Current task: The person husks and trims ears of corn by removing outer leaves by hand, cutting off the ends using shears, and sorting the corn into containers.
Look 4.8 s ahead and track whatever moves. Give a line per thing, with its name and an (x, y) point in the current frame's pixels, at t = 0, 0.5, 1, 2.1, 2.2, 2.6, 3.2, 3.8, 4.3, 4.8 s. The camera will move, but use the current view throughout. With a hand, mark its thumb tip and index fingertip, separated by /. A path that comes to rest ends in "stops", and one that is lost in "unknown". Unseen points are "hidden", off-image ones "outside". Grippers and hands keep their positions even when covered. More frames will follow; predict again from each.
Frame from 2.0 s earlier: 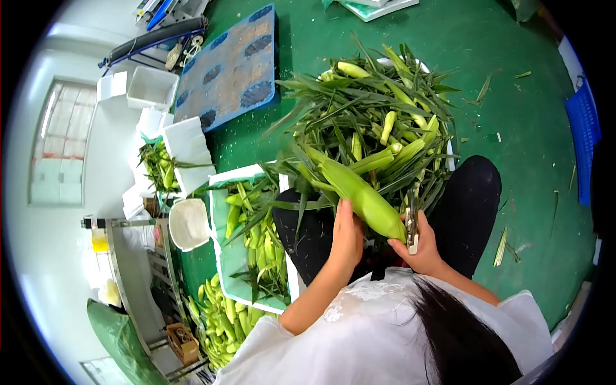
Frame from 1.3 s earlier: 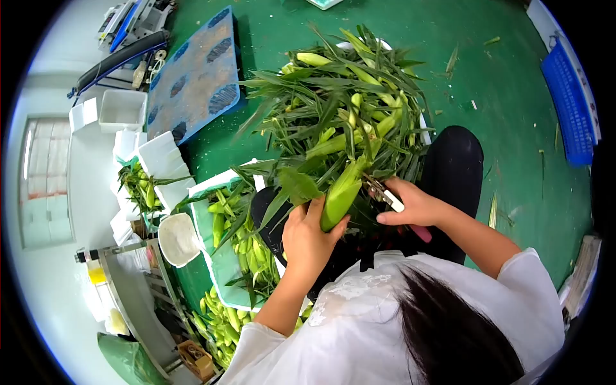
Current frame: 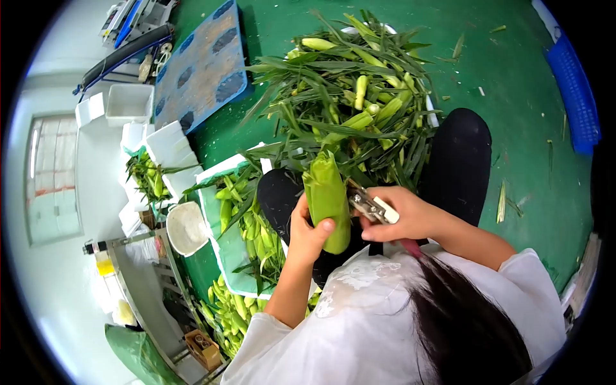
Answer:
pruning shears with pink handles: (375, 209) (398, 213) (342, 217) (347, 171) (355, 188) (339, 187) (342, 229) (332, 215) (359, 205) (389, 151)
green ear of corn: (327, 202) (304, 190) (253, 149) (317, 201) (319, 216) (327, 227) hidden hidden hidden hidden
green ear of corn: hidden hidden hidden hidden hidden hidden (221, 231) (236, 212) (177, 232) (290, 164)
left hand: (336, 222)/(332, 190) (297, 185)/(305, 175) (257, 138)/(247, 134) (343, 218)/(324, 175) (341, 246)/(345, 187) (332, 259)/(310, 219) (235, 320)/(236, 314) (247, 203)/(253, 197) (219, 234)/(194, 229) (313, 222)/(279, 169)
right hand: (365, 238)/(363, 221) (394, 211)/(384, 224) (347, 222)/(324, 228) (323, 206)/(318, 183) (330, 219)/(327, 194) (329, 205)/(324, 181) (341, 247)/(343, 229) (335, 231)/(330, 211) (357, 228)/(348, 189) (380, 178)/(372, 128)

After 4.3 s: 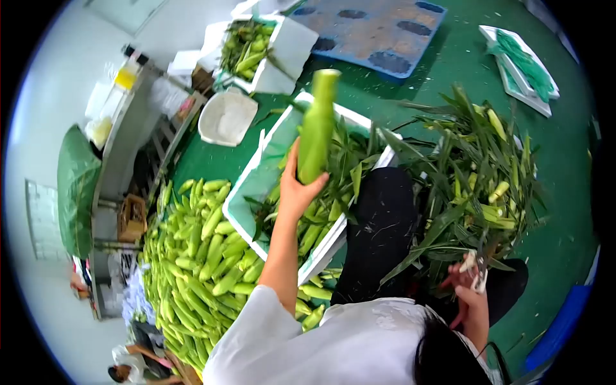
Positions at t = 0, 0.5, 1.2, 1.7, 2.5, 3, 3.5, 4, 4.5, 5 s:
pruning shears with pink handles: (470, 274) (510, 259) (511, 242) (527, 205) (504, 268) (506, 266) (507, 282) (505, 283) (491, 289) (487, 287)
green ear of corn: (317, 135) (523, 232) (509, 247) (529, 234) (507, 226) (511, 262) (516, 260) (500, 275) (499, 293) (512, 252)
left hand: (327, 175)/(299, 141) (451, 262)/(473, 203) (451, 263)/(460, 225) (477, 254)/(481, 208) (467, 260)/(462, 232) (438, 280)/(451, 241) (436, 281)/(446, 244) (411, 287)/(428, 254) (404, 303)/(412, 276) (460, 261)/(452, 228)
right hand: (459, 289)/(466, 254) (500, 272)/(512, 235) (506, 236)/(499, 241) (523, 207)/(534, 194) (491, 279)/(507, 252) (495, 282)/(495, 266) (500, 302)/(492, 275) (496, 291)/(491, 291) (488, 310)/(470, 287) (483, 301)/(470, 274)

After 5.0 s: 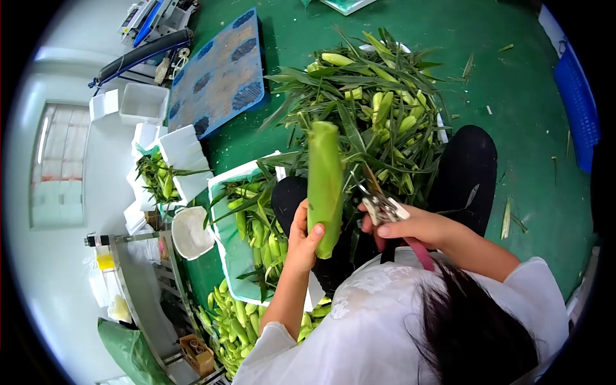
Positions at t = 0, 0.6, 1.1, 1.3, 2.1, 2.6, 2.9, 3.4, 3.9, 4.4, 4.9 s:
pruning shears with pink handles: (385, 212) (393, 224) (361, 141) (365, 146) (386, 183) (415, 152) (404, 153) (420, 159) (454, 182) (448, 161) (427, 185)
green ear of corn: (324, 189) (248, 316) hidden hidden hidden hidden hidden hidden hidden hidden hidden
green ear of corn: hidden hidden hidden hidden (174, 197) (355, 150) (354, 162) (307, 160) (412, 178) (418, 137) (368, 172)
bunch of loose corn husks: (366, 111) (366, 111) (362, 114) (380, 99) (366, 107) stops
left hand: (321, 223)/(319, 195) (239, 318)/(247, 309) (239, 269)/(242, 265) (248, 199)/(259, 192) (207, 217)/(205, 198) (353, 200)/(325, 163) (353, 216)/(346, 186) (287, 175)/(320, 162) (386, 162)/(378, 136) (387, 182)/(387, 159) (356, 159)/(376, 155)
right hand: (379, 232)/(363, 214) (402, 235)/(397, 215) (353, 155)/(359, 142) (366, 149)/(371, 140) (379, 206)/(369, 173) (410, 181)/(395, 128) (405, 174)/(397, 144) (418, 141)/(410, 150) (451, 173)/(428, 187) (428, 174)/(434, 143) (412, 214)/(411, 178)

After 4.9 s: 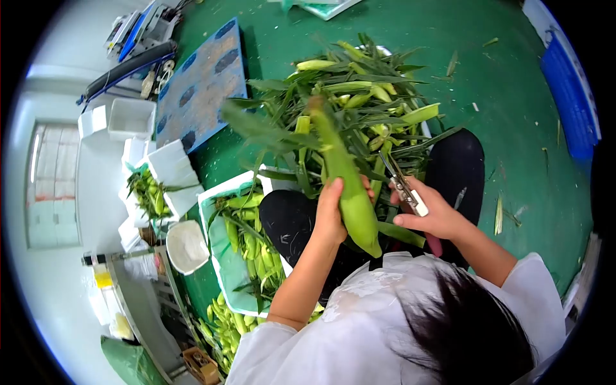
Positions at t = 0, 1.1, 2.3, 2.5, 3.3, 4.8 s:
pruning shears with pink handles: (409, 197) (575, 261) (400, 225) (353, 227) (389, 191) (389, 210)
green ear of corn: hidden hidden (259, 260) (267, 275) (339, 200) (315, 178)
left hand: (335, 177)/(357, 170) (369, 184)/(378, 165) (246, 250)/(260, 247) (251, 274)/(267, 253) (340, 234)/(321, 210) (289, 173)/(313, 162)
right hand: (394, 228)/(393, 190) (578, 257)/(575, 252) (397, 248)/(392, 224) (351, 256)/(346, 224) (385, 216)/(379, 171) (384, 229)/(380, 225)

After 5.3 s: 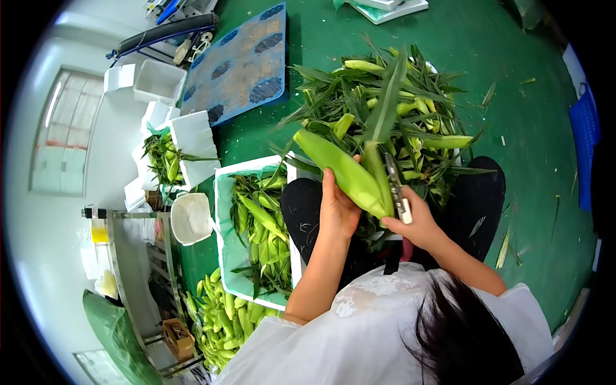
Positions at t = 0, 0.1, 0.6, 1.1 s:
pruning shears with pink handles: (399, 200) (421, 195) (416, 155) (381, 187)
green ear of corn: (342, 173) (335, 182) (375, 191) (359, 219)
long corn husk leaf: (380, 144) (382, 153) (394, 118) hidden
left hand: (324, 168)/(347, 159) (315, 172)/(341, 159) (384, 217)/(368, 183) (338, 200)/(360, 181)
right hand: (385, 220)/(390, 192) (400, 216)/(403, 191) (393, 164)/(398, 153) (358, 212)/(361, 188)

